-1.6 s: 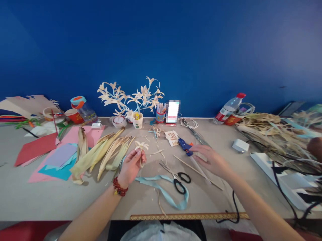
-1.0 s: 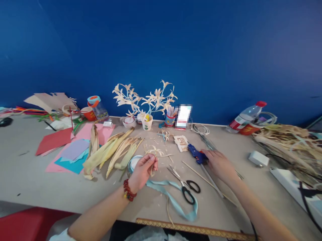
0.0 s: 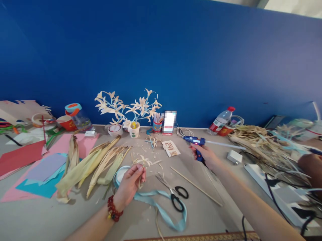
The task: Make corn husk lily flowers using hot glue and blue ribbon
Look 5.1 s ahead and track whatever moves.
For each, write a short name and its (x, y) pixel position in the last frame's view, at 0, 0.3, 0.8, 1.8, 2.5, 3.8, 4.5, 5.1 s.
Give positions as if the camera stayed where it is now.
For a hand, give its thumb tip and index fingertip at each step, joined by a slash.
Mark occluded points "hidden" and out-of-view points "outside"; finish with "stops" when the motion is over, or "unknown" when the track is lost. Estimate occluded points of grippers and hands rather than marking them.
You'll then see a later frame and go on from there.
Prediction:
single corn husk lily flower: (144, 161) (143, 160) (144, 162) (144, 161) (144, 162) (124, 151) (131, 155) (136, 158)
blue hot glue gun: (196, 143) (193, 180) (165, 185) (165, 184) (165, 185) (183, 158) stops
light blue ribbon: (164, 211) (164, 211) (164, 211) (164, 211) (164, 211) (164, 211) (162, 211) (168, 192)
left hand: (143, 168)/(143, 172) (143, 167)/(144, 171) (143, 168)/(145, 173) (143, 168)/(146, 173) (143, 168)/(146, 173) (124, 157)/(125, 160) (130, 162)/(132, 165) (135, 167)/(136, 170)
right hand: (191, 145)/(189, 151) (184, 184)/(183, 179) (164, 190)/(161, 183) (163, 187)/(164, 187) (163, 189)/(165, 188) (189, 163)/(183, 152) (154, 193)/(156, 196) (166, 191)/(174, 192)

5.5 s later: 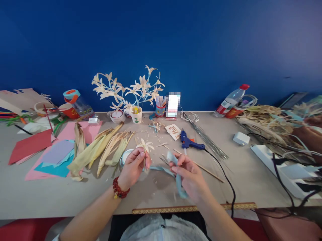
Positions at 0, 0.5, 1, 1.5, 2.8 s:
single corn husk lily flower: (145, 146) (149, 146) (157, 148) (164, 149) (164, 151)
light blue ribbon: (178, 174) (170, 180) (168, 176) (174, 175) (170, 174)
left hand: (144, 152)/(144, 156) (147, 153)/(148, 156) (154, 155)/(156, 160) (161, 156)/(163, 161) (161, 158)/(162, 164)
right hand: (172, 168)/(179, 169) (165, 164)/(167, 157) (163, 160)/(166, 159) (167, 156)/(172, 158) (166, 156)/(172, 158)

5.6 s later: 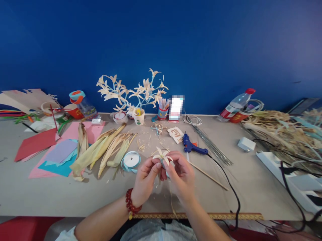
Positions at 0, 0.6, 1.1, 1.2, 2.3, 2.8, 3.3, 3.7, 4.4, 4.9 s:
single corn husk lily flower: (163, 157) (163, 159) (163, 161) (162, 161) (162, 158) (158, 155) (157, 151) (162, 154) stops
light blue ribbon: (166, 165) (166, 167) (168, 180) (168, 180) hidden (162, 163) (163, 160) (170, 163) (169, 172) (172, 183)
left hand: (160, 163)/(162, 168) (161, 164)/(163, 169) (160, 165)/(162, 170) (160, 166)/(162, 170) (161, 164)/(161, 167) (157, 162)/(156, 161) (158, 158)/(158, 161) (160, 162)/(161, 166) (158, 161)/(161, 161) (160, 161)/(160, 160)

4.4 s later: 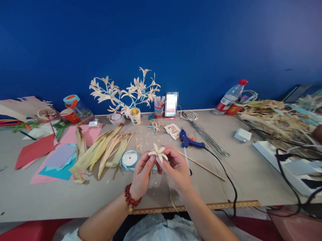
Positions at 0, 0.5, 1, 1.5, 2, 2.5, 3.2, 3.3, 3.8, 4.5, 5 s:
single corn husk lily flower: (158, 154) (158, 152) (155, 152) (153, 153) (152, 154) (152, 157) (156, 165) (157, 165) (161, 160) stops
light blue ribbon: (164, 167) (167, 177) (164, 176) (163, 173) (165, 175) (165, 176) (170, 182) (172, 183) (172, 180) stops
left hand: (153, 158)/(157, 157) (155, 157)/(155, 156) (153, 157)/(153, 158) (152, 156)/(151, 157) (152, 157)/(151, 158) (152, 159)/(152, 161) (156, 166)/(154, 169) (156, 165)/(156, 169) (156, 163)/(156, 162) (156, 161)/(157, 158) (157, 163)/(159, 163)
right hand: (158, 157)/(160, 160) (158, 158)/(161, 159) (157, 156)/(160, 160) (157, 157)/(157, 161) (157, 157)/(158, 160) (157, 160)/(157, 161) (160, 171)/(158, 164) (161, 172)/(158, 165) (163, 166)/(162, 163) (162, 161)/(163, 159) (163, 161)/(162, 159)

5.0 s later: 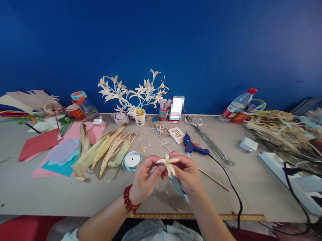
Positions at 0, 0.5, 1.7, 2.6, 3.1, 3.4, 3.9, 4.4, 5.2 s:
light blue ribbon: (178, 186) (178, 187) (167, 172) (167, 173) (176, 185) (178, 187) (178, 188) (178, 188) (178, 185)
right hand: (170, 166)/(168, 164) (171, 168)/(169, 166) (175, 171)/(170, 172) (172, 169)/(170, 169) (170, 170)/(170, 159) (168, 170)/(167, 169) (170, 170)/(169, 169) (171, 171)/(170, 170) (169, 166)/(169, 168)

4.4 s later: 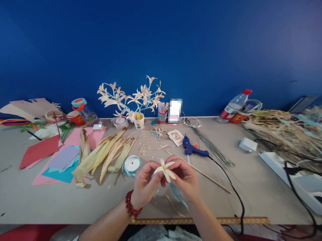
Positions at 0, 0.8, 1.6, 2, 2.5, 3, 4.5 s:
single corn husk lily flower: (164, 169) (164, 166) (164, 163) (163, 165) (163, 167) (166, 160) (160, 156)
light blue ribbon: (176, 191) (177, 188) (176, 187) (179, 189) (179, 190) (179, 186) (178, 181)
left hand: (162, 172)/(162, 174) (162, 172)/(163, 171) (163, 166)/(164, 169) (162, 169)/(162, 171) (163, 171)/(164, 173) (164, 168)/(165, 169) (159, 163)/(159, 167)
right hand: (168, 173)/(168, 172) (167, 169)/(168, 171) (167, 166)/(165, 168) (168, 169)/(170, 170) (167, 172)/(168, 171) (168, 164)/(169, 167) (161, 162)/(163, 166)

